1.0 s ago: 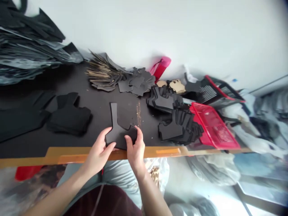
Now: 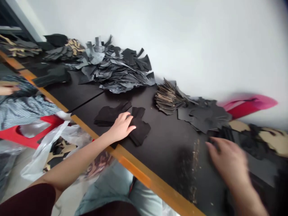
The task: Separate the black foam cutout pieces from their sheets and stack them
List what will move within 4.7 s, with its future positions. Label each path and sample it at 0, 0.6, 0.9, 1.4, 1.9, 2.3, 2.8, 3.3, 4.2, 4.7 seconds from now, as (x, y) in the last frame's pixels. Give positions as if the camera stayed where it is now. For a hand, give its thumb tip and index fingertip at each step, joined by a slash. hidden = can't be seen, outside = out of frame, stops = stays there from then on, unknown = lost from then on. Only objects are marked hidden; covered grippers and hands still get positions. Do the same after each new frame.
black foam cutout: (137, 128) (154, 139) (167, 154) stops
thin dark grey adhesive cutout: hidden hidden (201, 115) (197, 119) (183, 154) (181, 163) (187, 162) (185, 163) stops
left hand: (134, 126)/(133, 118) (149, 133)/(148, 126) (159, 155)/(168, 148) (169, 145)/(170, 140) (174, 150)/(167, 151) (173, 157)/(167, 156) (176, 171)/(174, 172) (175, 172)/(174, 175) (179, 175)/(178, 179) (181, 173)/(179, 174)
right hand: (205, 143)/(206, 141) (166, 140)/(167, 137) (192, 123)/(196, 122) (204, 122)/(207, 126) (196, 163)/(201, 164) (193, 171)/(196, 164) (179, 178)/(179, 170) (179, 179)/(178, 172) (181, 182)/(181, 176) (182, 179)/(180, 172)

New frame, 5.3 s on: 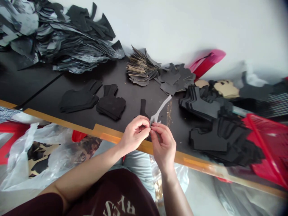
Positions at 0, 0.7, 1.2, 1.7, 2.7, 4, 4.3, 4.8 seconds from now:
thin dark grey adhesive cutout: (154, 119) (153, 121) (159, 130) (168, 131) hidden (148, 123) stops
tan backing paper: hidden hidden (153, 132) (152, 129) (186, 197) hidden hidden hidden
left hand: (151, 129)/(148, 132) (153, 128)/(149, 130) (153, 128)/(149, 132) (144, 124)/(139, 127) outside (141, 120)/(136, 117) (139, 120)/(139, 115) (140, 119)/(143, 117)
right hand: (153, 131)/(150, 129) (156, 131)/(153, 130) (165, 130)/(164, 132) (181, 129)/(179, 131) unknown

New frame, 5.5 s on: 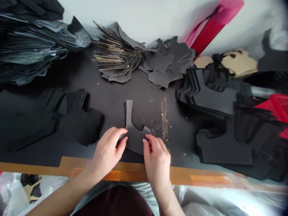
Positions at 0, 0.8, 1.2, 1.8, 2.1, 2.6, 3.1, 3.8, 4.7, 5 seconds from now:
black foam cutout: (133, 137) (133, 137) (133, 137) (133, 137) (133, 137) (133, 137) (133, 137) (130, 139) (132, 144) (130, 145)
thin dark grey adhesive cutout: (134, 138) (134, 139) (134, 139) (134, 138) (134, 139) (135, 139) (133, 138) (130, 139) (132, 144) (130, 145)
left hand: (124, 137)/(127, 132) (123, 136)/(127, 134) (124, 136)/(127, 134) (126, 136)/(127, 132) (126, 136)/(125, 129) (128, 136)/(122, 126) (123, 142)/(119, 133) (117, 147)/(118, 134) (119, 147)/(119, 131) (118, 147)/(119, 130)
right hand: (147, 139)/(146, 136) (144, 138)/(146, 136) (145, 139)/(146, 136) (144, 140)/(146, 136) (141, 141)/(146, 136) (142, 141)/(147, 136) (142, 141)/(147, 130) (142, 141)/(143, 131) (135, 113)/(136, 107) (137, 112)/(140, 107)

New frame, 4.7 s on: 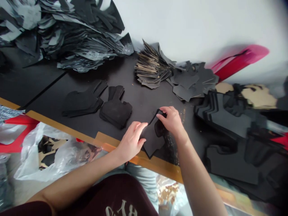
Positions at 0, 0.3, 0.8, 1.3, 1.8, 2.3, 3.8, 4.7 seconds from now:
black foam cutout: (152, 138) (151, 138) (154, 142) (155, 144) (156, 145) (155, 145) (154, 146) (155, 147)
thin dark grey adhesive cutout: (152, 138) (151, 138) (154, 143) (155, 145) (156, 145) (155, 145) (154, 147) (155, 148)
left hand: (142, 137)/(148, 124) (141, 137)/(148, 123) (147, 136)/(153, 125) (148, 136)/(151, 135) (149, 138)/(158, 132) (150, 136)/(150, 139) (149, 134)/(147, 142) (149, 135)/(148, 139)
right hand: (158, 115)/(159, 110) (161, 115)/(164, 111) (178, 131)/(182, 127) (161, 133)/(158, 130) (162, 134)/(160, 135) (162, 134)/(161, 133) (159, 133)/(158, 133) (157, 132)/(157, 133)

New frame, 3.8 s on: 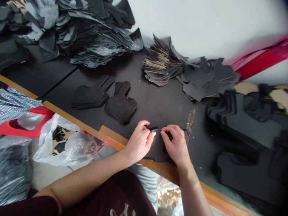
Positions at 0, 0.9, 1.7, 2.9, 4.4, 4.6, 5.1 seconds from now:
left hand: (153, 132)/(150, 140) (152, 133)/(151, 137) (153, 132)/(151, 136) (155, 138)/(147, 135) (154, 129)/(153, 128) (155, 129)/(154, 129) (149, 130)/(156, 132)
right hand: (163, 132)/(162, 132) (161, 131)/(161, 132) (160, 131)/(162, 130) (160, 131)/(161, 132) (160, 131)/(161, 132) (161, 132)/(161, 133) (169, 136)/(166, 135)

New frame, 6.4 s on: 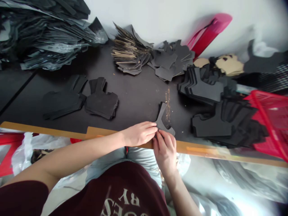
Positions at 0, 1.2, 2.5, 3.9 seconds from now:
black foam cutout: (161, 127) (161, 128) (160, 129) (154, 147)
thin dark grey adhesive cutout: (161, 127) (161, 128) (160, 129) (154, 147)
left hand: (154, 137)/(155, 137) (151, 137)/(153, 135) (147, 145)/(154, 136) (155, 120)/(150, 125)
right hand: (156, 139)/(155, 131) (156, 141)/(155, 135) (149, 155)/(157, 141) (168, 140)/(173, 134)

